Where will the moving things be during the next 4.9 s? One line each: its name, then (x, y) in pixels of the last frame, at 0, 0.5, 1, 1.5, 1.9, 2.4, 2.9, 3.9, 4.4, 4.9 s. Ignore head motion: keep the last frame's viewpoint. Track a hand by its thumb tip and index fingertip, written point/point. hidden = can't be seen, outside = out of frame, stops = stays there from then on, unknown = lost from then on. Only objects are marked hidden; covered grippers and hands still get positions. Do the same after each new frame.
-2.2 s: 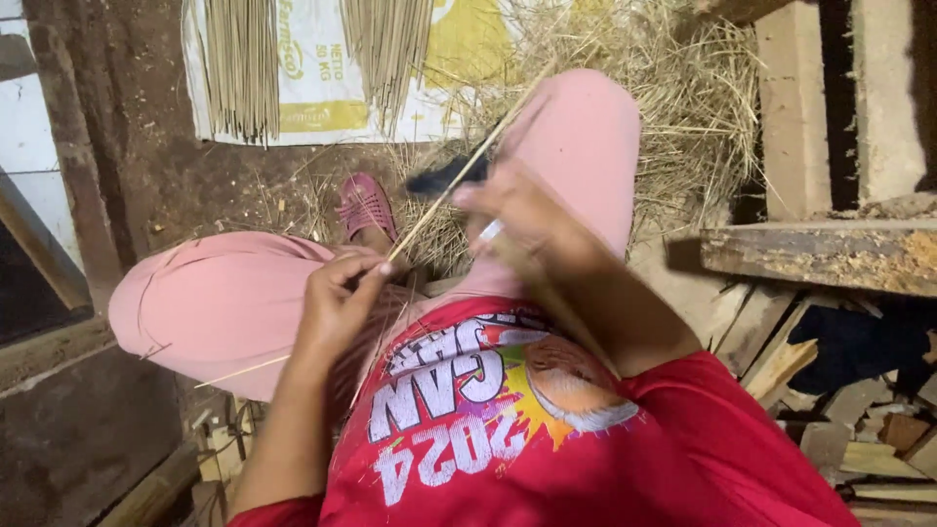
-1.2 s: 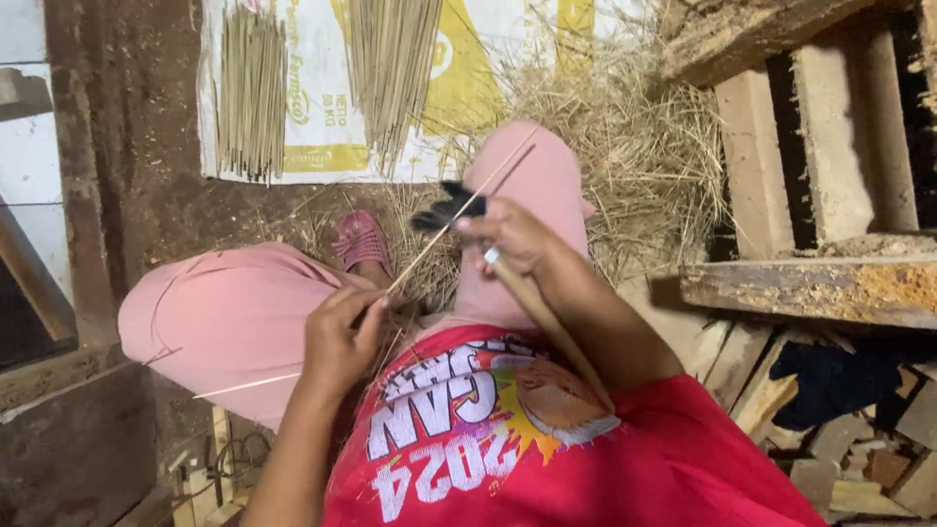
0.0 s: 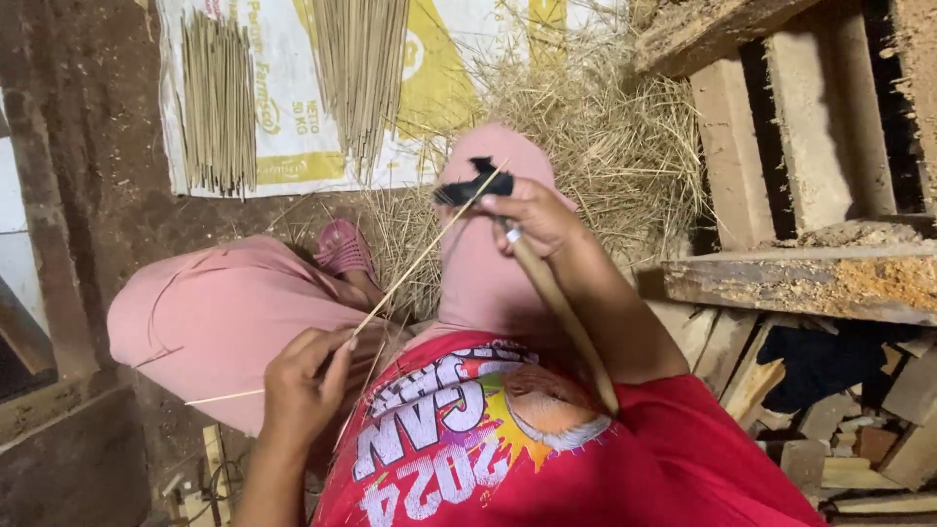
knife with long wooden handle: (552, 293) (525, 193) (398, 224) (363, 206) (533, 101) (606, 224) (569, 252) (515, 309) (523, 321) (525, 317)
thin bamboo stick: (422, 256) (94, 114) (235, 107) hidden hidden hidden hidden hidden hidden hidden
thin bamboo stick: hidden hidden hidden hidden hidden hidden (426, 153) (465, 192) (483, 197) (482, 187)
left hand: (349, 346)/(355, 332) (124, 249)/(117, 235) (252, 190)/(251, 189) (267, 166)/(219, 148) (356, 124)/(350, 117) (355, 129)/(355, 116) (334, 218)/(350, 208) (411, 265)/(413, 268) (429, 267)/(436, 277) (418, 271)/(433, 272)
right hand: (489, 200)/(469, 194) (464, 22)/(472, 33) (308, 149)/(313, 149) (292, 134)/(297, 135) outside (590, 102)/(579, 100) (529, 109)/(527, 109) (448, 223)/(442, 201) (451, 239)/(451, 235) (463, 228)/(459, 228)

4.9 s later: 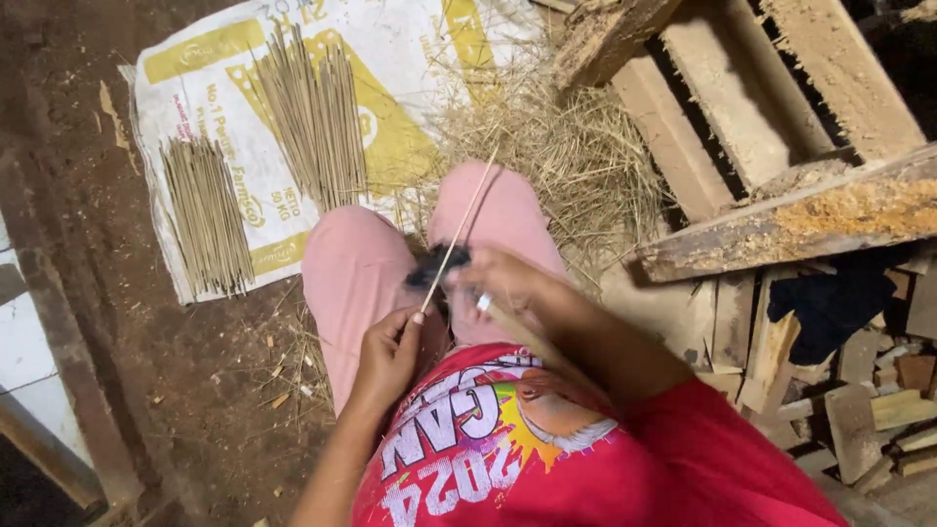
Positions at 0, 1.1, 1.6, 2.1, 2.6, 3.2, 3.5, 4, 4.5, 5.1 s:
knife with long wooden handle: (527, 338) (538, 306) (536, 318) (525, 335) (591, 284) (591, 295) (519, 334) (550, 300) (560, 289) (556, 297)
thin bamboo stick: (457, 234) (447, 246) (451, 249) (466, 225) (334, 275) (450, 254) (447, 243) (441, 264) stops
left hand: (419, 320)/(433, 318) (410, 313)/(416, 307) (420, 319)/(430, 322) (422, 325)/(433, 314) (356, 284)/(349, 279) (370, 334)/(373, 332) (412, 317)/(413, 314) (405, 329)/(412, 332) (410, 332)/(420, 327) (409, 338)/(425, 321)
right hand: (451, 273)/(449, 273) (454, 231)/(445, 220) (457, 250)/(446, 239) (449, 275)/(444, 274) (554, 162)/(531, 167) (536, 187)/(535, 181) (441, 273)/(434, 261) (476, 207)/(465, 187) (484, 198)/(482, 160) (472, 201)/(477, 204)

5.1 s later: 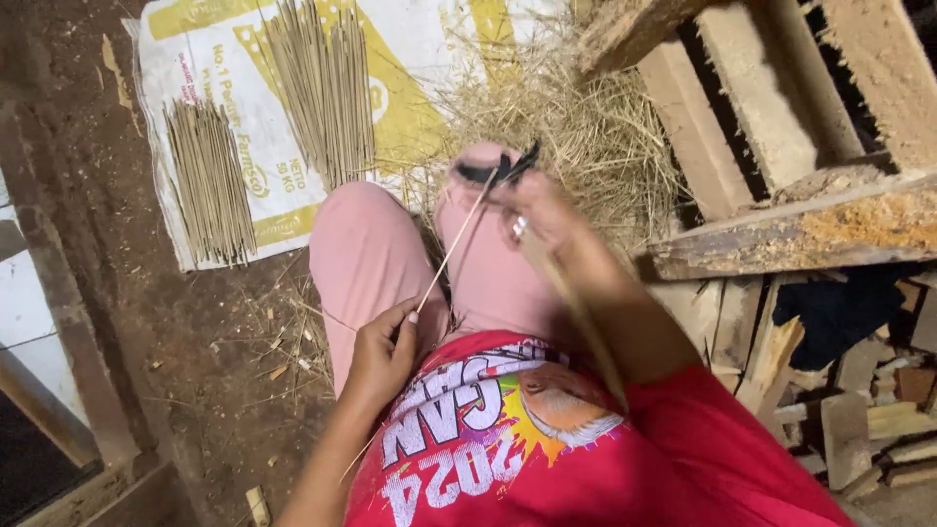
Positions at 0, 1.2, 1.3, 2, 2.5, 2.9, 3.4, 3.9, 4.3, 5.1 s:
knife with long wooden handle: (564, 290) (542, 318) (560, 298) (530, 327) (552, 303) (516, 331) (548, 289) (543, 203) (402, 238) (368, 215)
thin bamboo stick: (452, 246) (445, 260) (445, 268) (430, 283) (445, 264) (440, 247) (426, 264) (256, 227) (261, 233) hidden
left hand: (410, 323)/(427, 306) (404, 329)/(425, 307) (402, 336)/(422, 311) (423, 303)/(426, 297) (415, 315)/(416, 308) (413, 307)/(418, 301) (368, 343)/(373, 337) (209, 358)/(207, 349) (251, 288)/(250, 288) (249, 237)/(252, 239)
right hand: (483, 185)/(488, 189) (465, 249)/(461, 244) (490, 214)/(484, 209) (449, 264)/(449, 259) (481, 208)/(486, 204) (438, 277)/(433, 269) (473, 206)/(472, 205) (503, 67)/(473, 63) (306, 166)/(308, 167) (299, 155)/(309, 154)

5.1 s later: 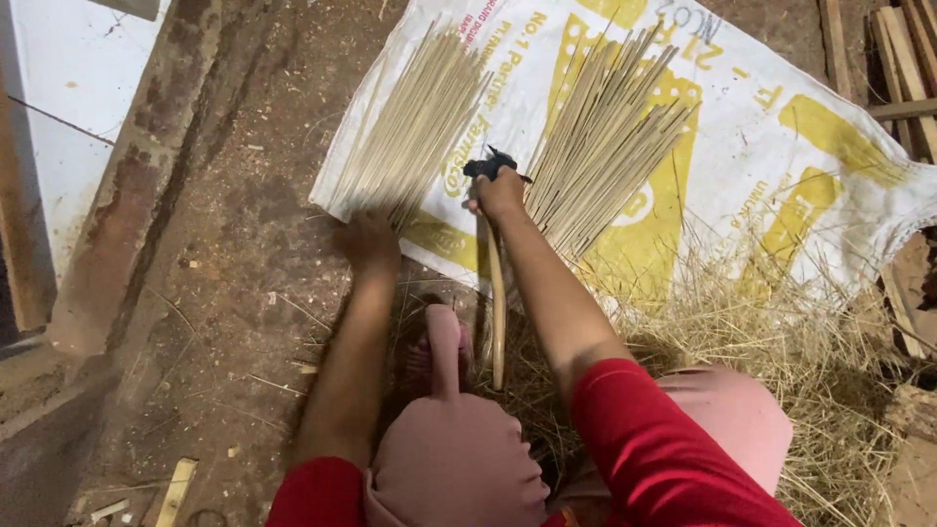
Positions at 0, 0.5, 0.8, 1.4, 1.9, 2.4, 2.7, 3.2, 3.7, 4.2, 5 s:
knife with long wooden handle: (498, 281) (568, 282) (644, 310) (675, 352) (706, 453) (766, 521) outside outside outside outside outside
thin bamboo stick: hidden hidden hidden (534, 187) (590, 375) (681, 425) (611, 468) (613, 468) (692, 448) (678, 445) (717, 464)
left hand: (374, 219)/(375, 222) (464, 207)/(468, 176) (552, 233)/(544, 215) (511, 229)/(515, 221) (542, 422)/(553, 402) (586, 493)/(592, 472) (568, 514)/(579, 498) (547, 523)/(558, 509) outside/(571, 511) (599, 496)/(597, 487) (620, 526)/(620, 520)
right hand: (481, 178)/(487, 182) (616, 189)/(617, 190) (763, 253)/(763, 259) (764, 238)/(765, 230) (751, 290)/(752, 276) (843, 357)/(844, 348) (761, 421)/(755, 409) (735, 413)/(730, 405) (780, 437)/(784, 431) (646, 480)/(648, 470) (630, 494)/(624, 472)

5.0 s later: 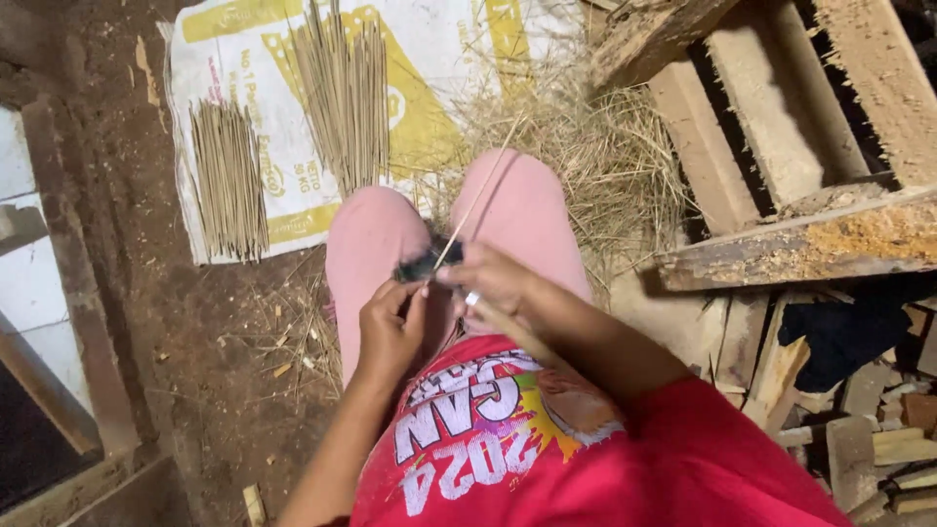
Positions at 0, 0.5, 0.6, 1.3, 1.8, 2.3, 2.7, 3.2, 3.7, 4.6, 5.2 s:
knife with long wooden handle: (515, 332) (534, 322) (527, 337) (593, 294) (573, 302) (614, 288) (592, 290) (560, 306) (542, 324) (550, 307) (550, 306)
thin bamboo stick: (468, 211) (467, 214) (470, 218) (497, 212) (484, 227) (473, 235) (477, 233) (480, 225) (478, 225) (460, 240) (446, 264)
left hand: (424, 294)/(427, 291) (424, 302)/(433, 302) (427, 305)/(433, 303) (422, 314)/(418, 312) (427, 306)/(439, 315) (418, 317)/(421, 314) (422, 308)/(424, 304) (424, 300)/(422, 300) (426, 294)/(423, 298) (430, 289)/(429, 279) (435, 290)/(436, 282)
right hand: (445, 274)/(444, 266) (482, 245)/(458, 221) (445, 273)/(455, 280) (517, 196)/(522, 162) (498, 193)/(490, 188) (560, 164)/(568, 159) (510, 196)/(514, 161) (478, 226)/(477, 218) (473, 251)/(469, 244) (468, 218)/(463, 211) (480, 221)/(481, 217)

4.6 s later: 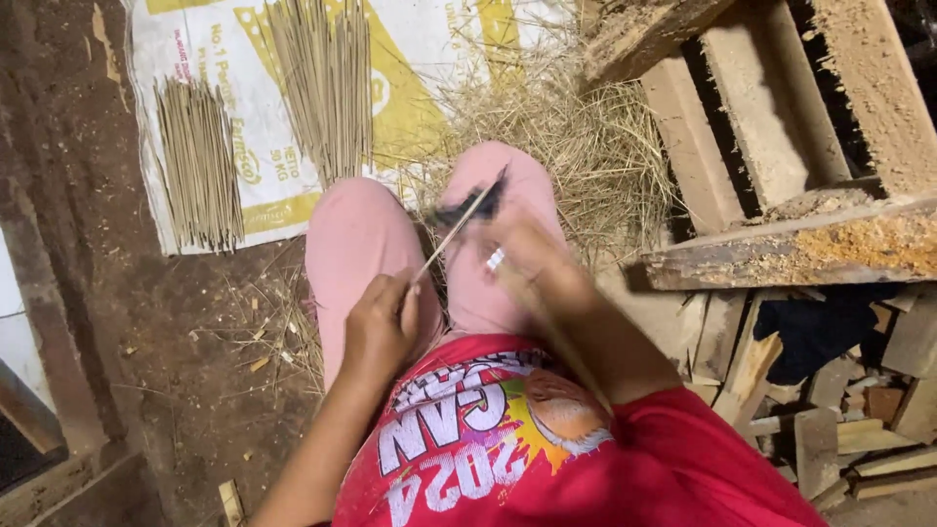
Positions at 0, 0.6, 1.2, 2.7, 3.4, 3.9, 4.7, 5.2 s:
knife with long wooden handle: (537, 309) (537, 308) (562, 297) (550, 296) (521, 316) (534, 301) (515, 344) (525, 327)
thin bamboo stick: (447, 240) (431, 264) (436, 278) (444, 235) (444, 235) (445, 233) (450, 241) (451, 242)
left hand: (415, 290)/(414, 280) (421, 291)/(421, 283) (426, 304)/(428, 300) (397, 305)/(391, 283) (405, 307)/(409, 308) (405, 304)/(413, 310) (409, 311)/(425, 298) (412, 314)/(433, 303)
right hand: (454, 218)/(449, 210) (467, 221)/(467, 216) (500, 192)/(506, 171) (489, 199)/(483, 183) (440, 240)/(440, 226) (449, 220)/(452, 215) (434, 284)/(429, 280) (447, 256)/(444, 247)

